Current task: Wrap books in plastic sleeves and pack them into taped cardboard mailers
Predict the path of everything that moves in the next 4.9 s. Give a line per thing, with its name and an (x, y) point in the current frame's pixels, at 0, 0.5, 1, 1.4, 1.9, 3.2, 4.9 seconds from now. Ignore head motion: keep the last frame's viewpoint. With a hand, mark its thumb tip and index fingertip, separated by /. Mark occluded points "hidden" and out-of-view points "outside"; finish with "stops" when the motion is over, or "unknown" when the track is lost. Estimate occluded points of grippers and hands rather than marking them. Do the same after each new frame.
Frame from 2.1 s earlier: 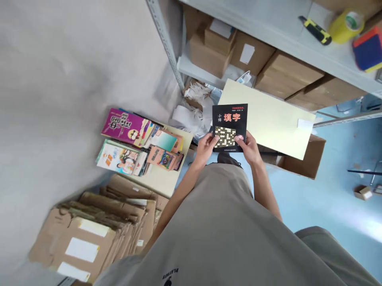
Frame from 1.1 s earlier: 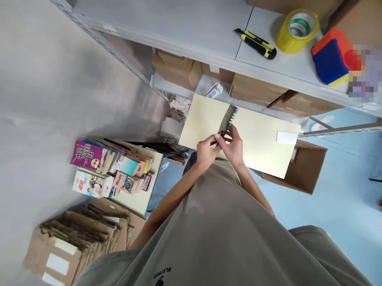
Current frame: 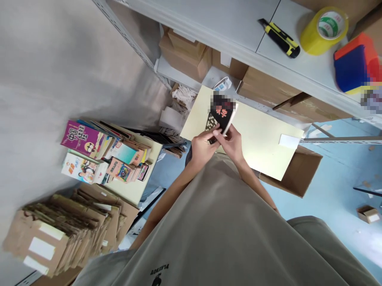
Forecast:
black crossword book: (221, 118) (222, 127) (220, 118) (221, 126) (219, 127) (212, 130) (211, 125)
left hand: (225, 137)/(224, 132) (211, 129)/(211, 132) (225, 135)/(223, 129) (203, 129)/(205, 124) (203, 135)/(202, 129) (198, 128)/(200, 131) (201, 130)/(205, 127)
right hand: (217, 130)/(216, 123) (232, 127)/(226, 128) (213, 129)/(214, 123) (231, 125)/(224, 124) (223, 134)/(222, 129) (223, 131)/(227, 134) (212, 121)/(217, 125)

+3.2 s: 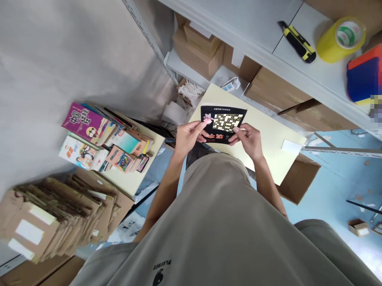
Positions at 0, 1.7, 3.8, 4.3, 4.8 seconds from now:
black crossword book: (223, 125) (218, 125) (214, 109) stops
translucent white wrapping sheet: hidden hidden (191, 104) (174, 99) (137, 68)
left hand: (208, 121)/(209, 126) (207, 126)/(210, 124) (188, 110)/(189, 108) (170, 106)/(170, 107) (133, 88)/(135, 89)
right hand: (233, 127)/(235, 131) (219, 118)/(223, 123) (197, 107)/(199, 105) (182, 96)/(185, 97) (139, 59)/(149, 59)

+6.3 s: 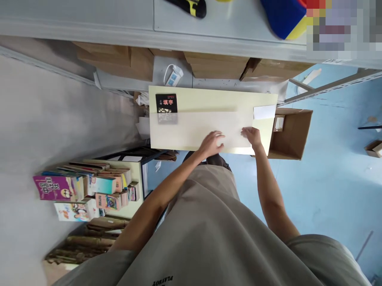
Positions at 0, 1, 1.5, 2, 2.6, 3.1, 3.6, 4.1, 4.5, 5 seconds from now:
black crossword book: (167, 109) (167, 109) (169, 110) (191, 118) (219, 127) (217, 128) (216, 127) (218, 127) stops
translucent white wrapping sheet: (203, 130) (197, 133) (198, 131) (206, 130) (198, 130) (198, 130) (191, 130) (186, 129) stops
left hand: (221, 144)/(226, 138) (168, 125)/(171, 121) (167, 115)/(162, 111) unknown
right hand: (240, 126)/(243, 131) (175, 124)/(176, 130) (177, 125)/(176, 130) (189, 123)/(188, 128) (227, 132)/(225, 132) (243, 132)/(242, 135) (216, 131)/(215, 133) (225, 126)/(225, 126) (225, 122)/(228, 122) (227, 123)/(230, 124)

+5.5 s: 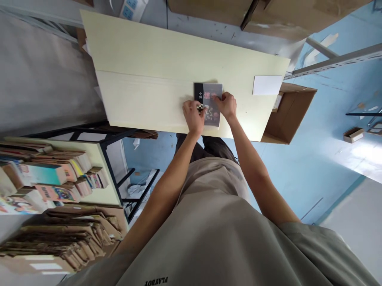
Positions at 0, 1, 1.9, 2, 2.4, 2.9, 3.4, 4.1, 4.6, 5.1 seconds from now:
black crossword book: (208, 104) (200, 103) (183, 103) stops
translucent white wrapping sheet: (160, 102) (152, 101) (148, 100) (146, 99) (144, 99) (126, 99) stops
yellow and black utility knife: hidden hidden hidden hidden hidden hidden hidden (182, 113) (172, 96) (171, 97)
left hand: (205, 107)/(201, 104) (198, 121)/(195, 118) (169, 109)/(166, 104) (172, 105)/(171, 96) (171, 107)/(172, 95) outside (104, 34)/(113, 12) (165, 108)/(171, 94) (159, 104)/(166, 86) (163, 104)/(167, 86)
right hand: (214, 96)/(219, 99) (195, 76)/(206, 80) (179, 87)/(175, 85) (182, 87)/(174, 82) (186, 112)/(177, 105) outside unknown

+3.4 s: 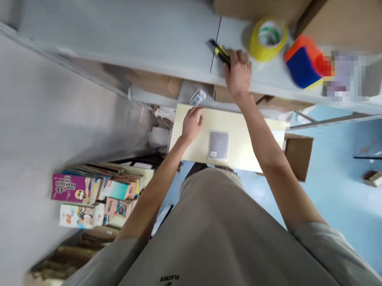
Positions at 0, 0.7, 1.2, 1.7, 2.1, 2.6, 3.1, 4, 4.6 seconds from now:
yellow and black utility knife: (221, 53) (217, 149) (210, 139) (209, 139) (208, 141) (208, 148) (207, 156) (220, 151) (223, 46)
left hand: (200, 117)/(205, 110) (207, 147)/(211, 139) (204, 144)/(209, 134) (206, 144)/(210, 134) (206, 144)/(210, 135) (206, 144)/(209, 134) (208, 146)/(210, 135) (208, 147)/(210, 136) (218, 111)/(224, 98)
right hand: (228, 67)/(227, 53) (215, 153)/(219, 146) (209, 144)/(213, 134) (209, 144)/(212, 136) (209, 147)/(212, 138) (209, 155)/(211, 145) (209, 164)/(210, 154) (221, 159)/(224, 145) (221, 51)/(226, 44)

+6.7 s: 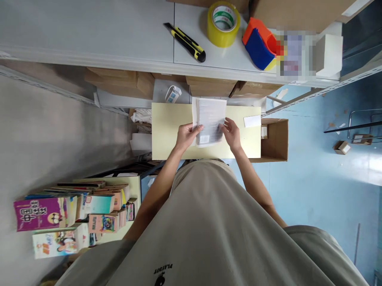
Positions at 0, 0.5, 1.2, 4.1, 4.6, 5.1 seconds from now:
black crossword book: (211, 122) (212, 121) (205, 125) (162, 125) stops
translucent white wrapping sheet: (209, 122) (213, 121) (208, 125) (162, 125) stops
left hand: (205, 125)/(197, 134) (214, 141)/(215, 128) (199, 125)/(194, 121) unknown
right hand: (219, 122)/(220, 121) (215, 123)/(218, 135) (215, 124)/(221, 135) unknown

